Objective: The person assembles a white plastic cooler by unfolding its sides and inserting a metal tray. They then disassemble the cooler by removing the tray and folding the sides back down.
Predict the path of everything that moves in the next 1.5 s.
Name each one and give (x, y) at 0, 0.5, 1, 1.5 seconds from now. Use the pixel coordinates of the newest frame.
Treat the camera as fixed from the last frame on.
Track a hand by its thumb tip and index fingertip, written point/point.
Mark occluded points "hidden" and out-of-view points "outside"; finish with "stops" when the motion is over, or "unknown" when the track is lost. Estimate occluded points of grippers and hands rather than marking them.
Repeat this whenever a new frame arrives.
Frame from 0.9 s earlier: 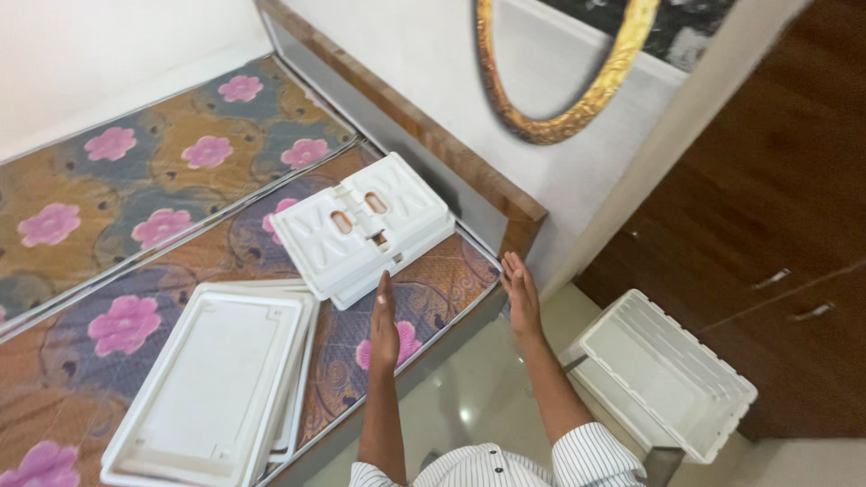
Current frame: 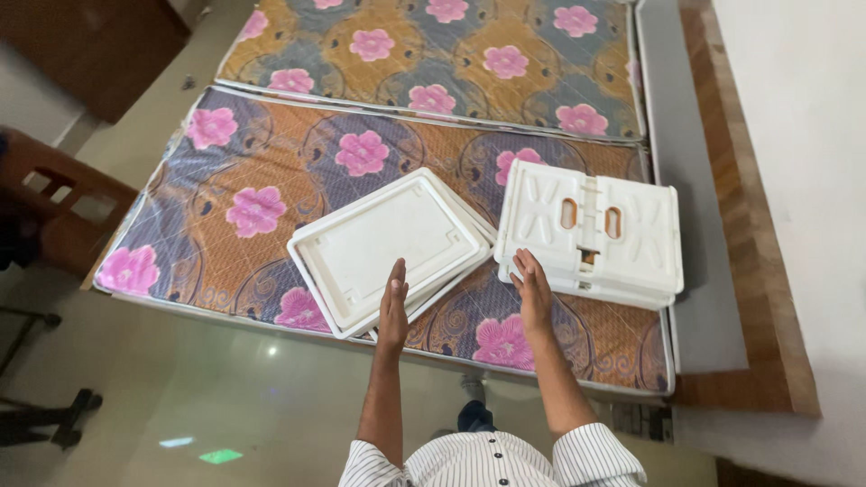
left hand: (393, 280)/(398, 261) (384, 261)/(379, 248) (393, 284)/(376, 274) (390, 295)/(380, 276)
right hand: (534, 267)/(526, 249) (474, 215)/(467, 205) (441, 256)/(442, 241) (446, 265)/(442, 255)

